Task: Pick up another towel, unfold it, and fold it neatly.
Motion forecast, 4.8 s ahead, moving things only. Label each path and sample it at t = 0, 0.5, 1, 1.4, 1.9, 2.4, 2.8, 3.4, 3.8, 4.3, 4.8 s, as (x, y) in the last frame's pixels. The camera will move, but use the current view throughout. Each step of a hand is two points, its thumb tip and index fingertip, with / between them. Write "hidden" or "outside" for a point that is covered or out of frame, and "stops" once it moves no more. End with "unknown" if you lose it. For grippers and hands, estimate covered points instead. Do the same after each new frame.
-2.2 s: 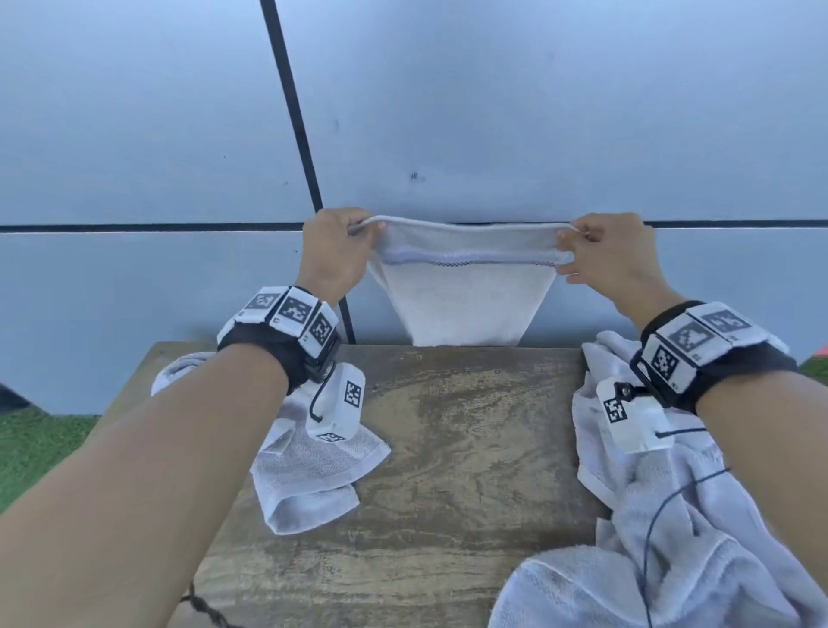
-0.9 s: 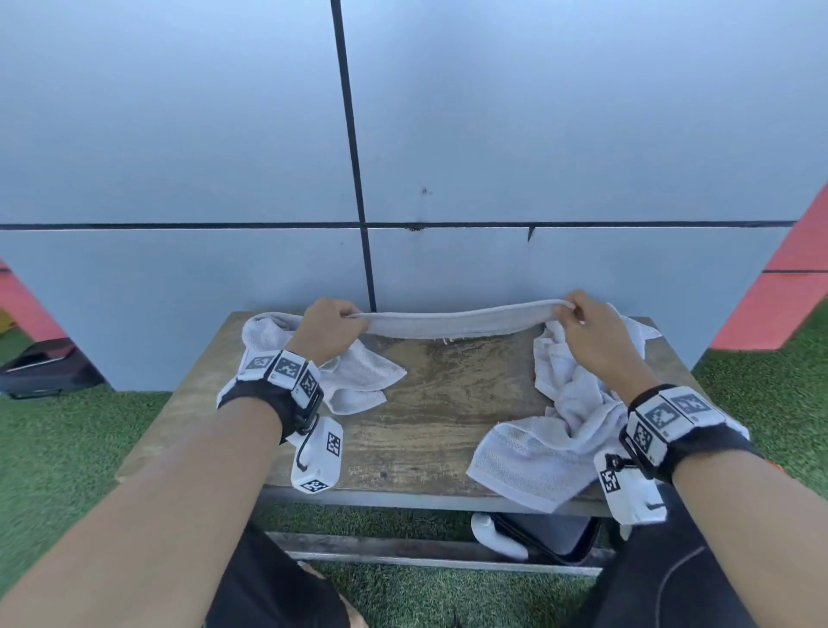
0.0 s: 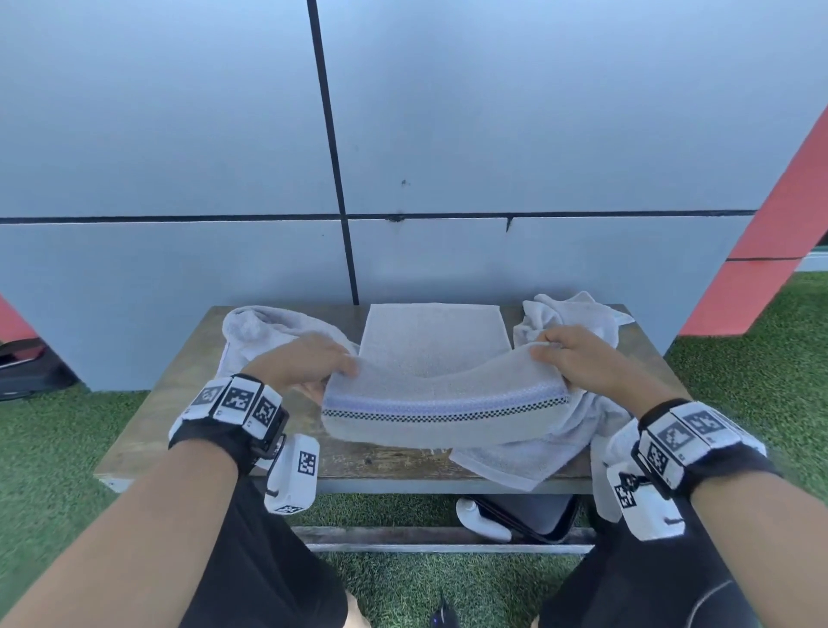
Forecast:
light grey towel with checkered stripe: (440, 382) (435, 357) (435, 364) (436, 365) (434, 334) (434, 343) (409, 396) (418, 417) stops
left hand: (353, 370)/(355, 373) (355, 298)/(359, 305) (370, 303)/(375, 306) (375, 306)/(377, 304) (360, 277)/(358, 279) (348, 300)/(337, 295) (365, 402)/(366, 389) (452, 375)/(454, 374) (448, 367)/(453, 370) stops
right hand: (533, 347)/(548, 364) (517, 291)/(528, 305) (496, 300)/(493, 306) (490, 302)/(489, 304) (509, 274)/(511, 272) (525, 292)/(530, 284) (481, 383)/(477, 381) (460, 383)/(463, 373) (461, 373)/(461, 366) stops

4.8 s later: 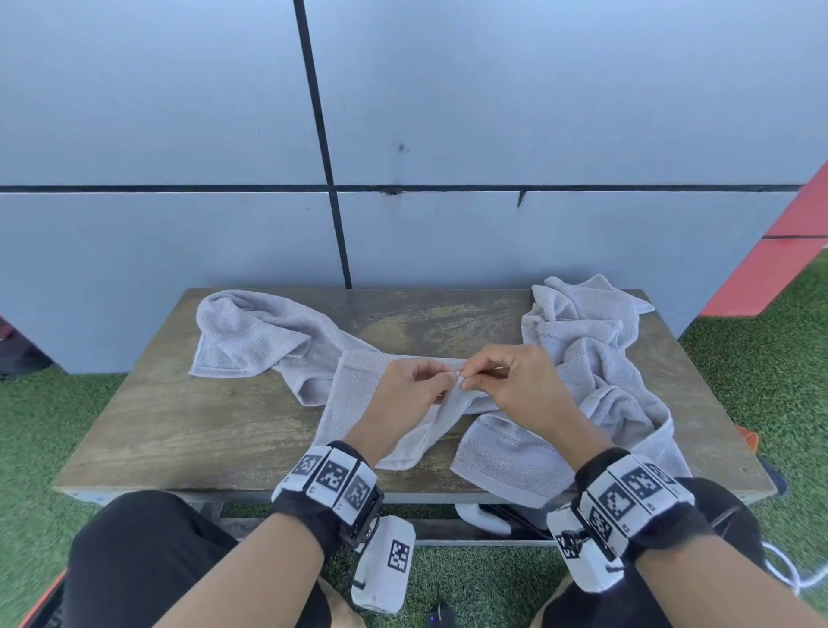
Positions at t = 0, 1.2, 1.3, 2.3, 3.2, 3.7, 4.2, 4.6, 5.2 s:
light grey towel with checkered stripe: (420, 434) (463, 390) (462, 385) (441, 354) (448, 346) (447, 345) (447, 346) (448, 348) (444, 244)
left hand: (454, 376)/(459, 382) (461, 383)/(452, 369) (449, 382)/(443, 381) (352, 325)/(351, 325) (351, 287)/(359, 285) (352, 293)/(349, 280) (350, 289)/(353, 289) (351, 293)/(350, 286) (320, 142)/(321, 152)
right hand: (465, 384)/(466, 382) (469, 361)/(458, 350) (484, 338)/(475, 330) (562, 270)/(560, 266) (578, 274)/(576, 271) (578, 271)/(574, 268) (579, 269)/(577, 270) (578, 272)/(574, 270) (591, 149)/(586, 143)

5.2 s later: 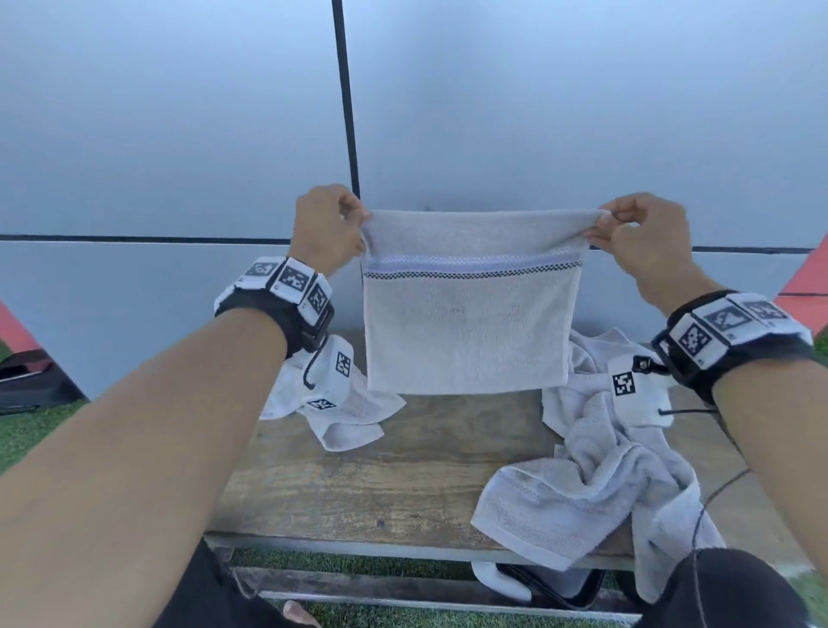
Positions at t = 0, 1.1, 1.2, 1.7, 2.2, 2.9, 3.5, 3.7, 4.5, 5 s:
light grey towel with checkered stripe: (470, 300) (456, 421) (455, 417) (450, 423) (453, 406) (453, 427) (454, 428) (453, 428) stops
left hand: (362, 210)/(362, 218) (369, 376)/(369, 380) (374, 368)/(372, 374) (380, 377)/(380, 374) (378, 357)/(374, 359) (371, 450)/(361, 452) (348, 445)/(346, 454) (347, 451)/(346, 461) (442, 422)/(443, 397) (415, 420)/(405, 388)
right hand: (604, 219)/(600, 214) (553, 393)/(555, 400) (550, 387)/(553, 396) (529, 392)/(528, 395) (543, 382)/(533, 384) (558, 445)/(562, 458) (564, 451)/(577, 459) (562, 456)/(578, 468) (450, 422)/(454, 391) (469, 426)/(489, 393)

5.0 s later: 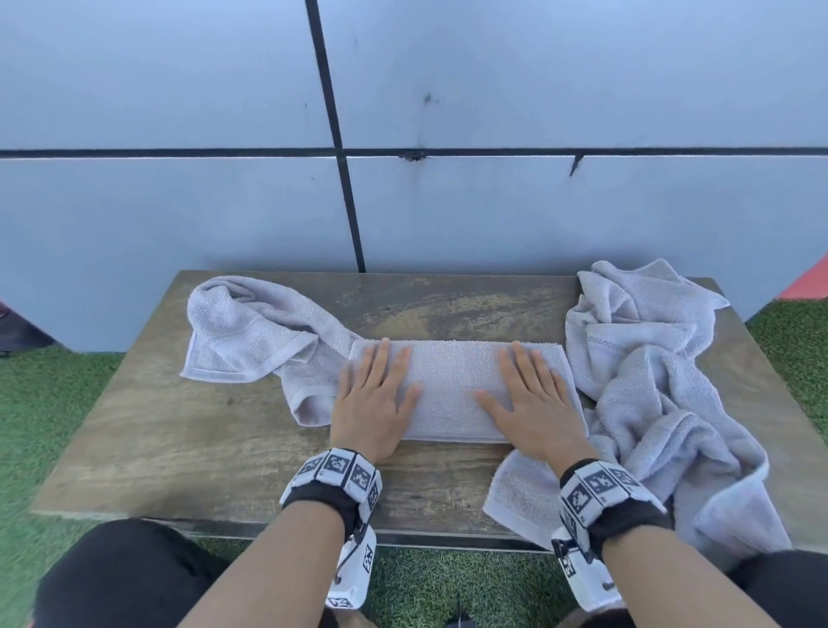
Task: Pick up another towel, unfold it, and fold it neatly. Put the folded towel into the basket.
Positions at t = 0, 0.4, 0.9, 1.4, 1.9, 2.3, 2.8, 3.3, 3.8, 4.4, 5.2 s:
light grey towel with checkered stripe: (453, 390) (454, 391) (440, 387) (457, 393) (430, 480) (451, 447) (461, 435) (446, 445) (424, 458) (300, 418) outside
left hand: (415, 384)/(403, 344) (393, 361)/(378, 335) (366, 380)/(367, 359) (388, 434)/(403, 397) (387, 441)/(354, 467) (421, 403)/(406, 413) (422, 387)/(406, 395) (404, 426)/(386, 401) (394, 431)/(378, 458) (266, 390)/(233, 377) outside
right hand: (481, 392)/(506, 348) (508, 399)/(522, 407) (479, 401)/(482, 356) (468, 470)/(449, 443) (468, 475)/(469, 478) (494, 428)/(505, 448) (497, 413)/(513, 434) (468, 428)/(486, 400) (451, 440)/(484, 426) (361, 387)/(363, 352) outside

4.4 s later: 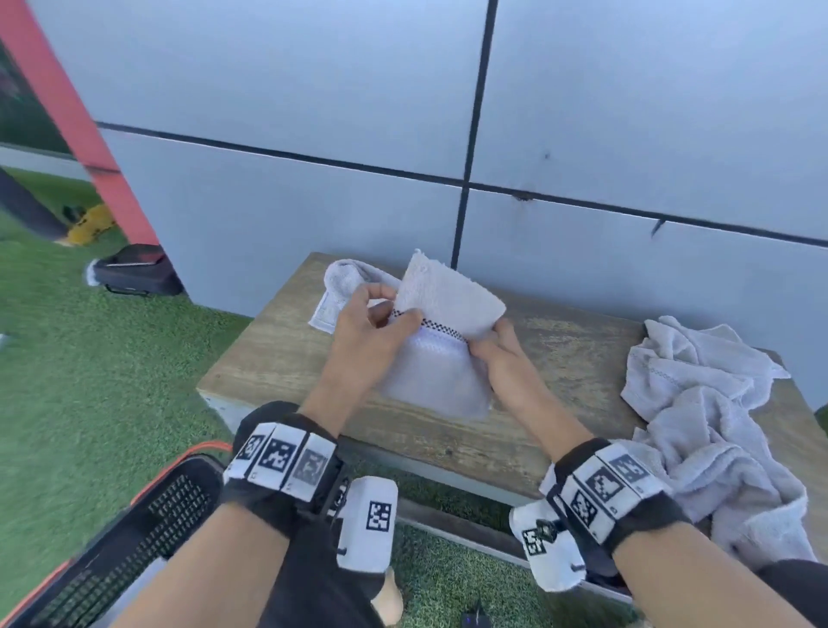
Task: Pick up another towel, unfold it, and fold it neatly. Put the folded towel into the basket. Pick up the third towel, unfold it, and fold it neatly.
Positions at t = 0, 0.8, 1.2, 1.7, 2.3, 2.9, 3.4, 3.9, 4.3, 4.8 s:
light grey towel with checkered stripe: (440, 337) (92, 584) (182, 544) (183, 542) (145, 513) hidden hidden hidden hidden hidden
light grey towel with checkered stripe: (347, 287) (347, 287) (347, 287) (347, 287) (347, 287) (347, 287) (392, 322) (440, 298) (504, 265) (482, 400)
left hand: (422, 313)/(401, 301) (95, 604)/(77, 605) (177, 567)/(183, 558) (174, 564)/(177, 560) (123, 380)/(134, 390) (351, 346)/(350, 350) (371, 304)/(380, 305) (389, 225)/(393, 237) (430, 128)/(426, 144) (431, 351)/(414, 359)
right hand: (472, 336)/(475, 316) (134, 542)/(131, 515) (202, 524)/(199, 529) (196, 526)/(203, 512) (102, 311)/(103, 322) (417, 342)/(405, 340) (401, 319)/(406, 294) (490, 248)/(503, 263) (647, 184)/(646, 202) (577, 388)/(587, 395)

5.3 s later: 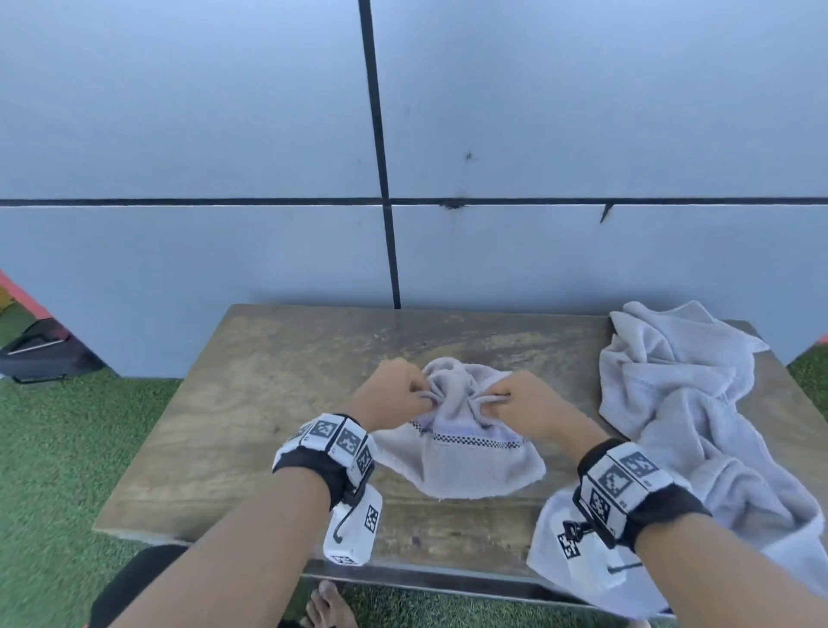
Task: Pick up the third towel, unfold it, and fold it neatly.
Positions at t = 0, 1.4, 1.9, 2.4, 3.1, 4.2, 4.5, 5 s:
light grey towel with checkered stripe: (459, 431) (456, 275) (473, 343) (468, 496) (462, 426) (459, 414) (460, 410) (461, 405)
left hand: (426, 402)/(409, 413) (362, 257)/(362, 266) (356, 330)/(344, 345) (338, 481)/(337, 493) (367, 331)/(368, 334) (393, 331)/(386, 334) (389, 327)/(384, 331) (365, 317)/(360, 327)
right hand: (493, 406)/(514, 419) (555, 240)/(559, 254) (594, 336)/(598, 347) (625, 518)/(639, 526) (563, 342)/(573, 358) (536, 326)/(531, 327) (535, 327)/(530, 329) (565, 312)/(561, 316)

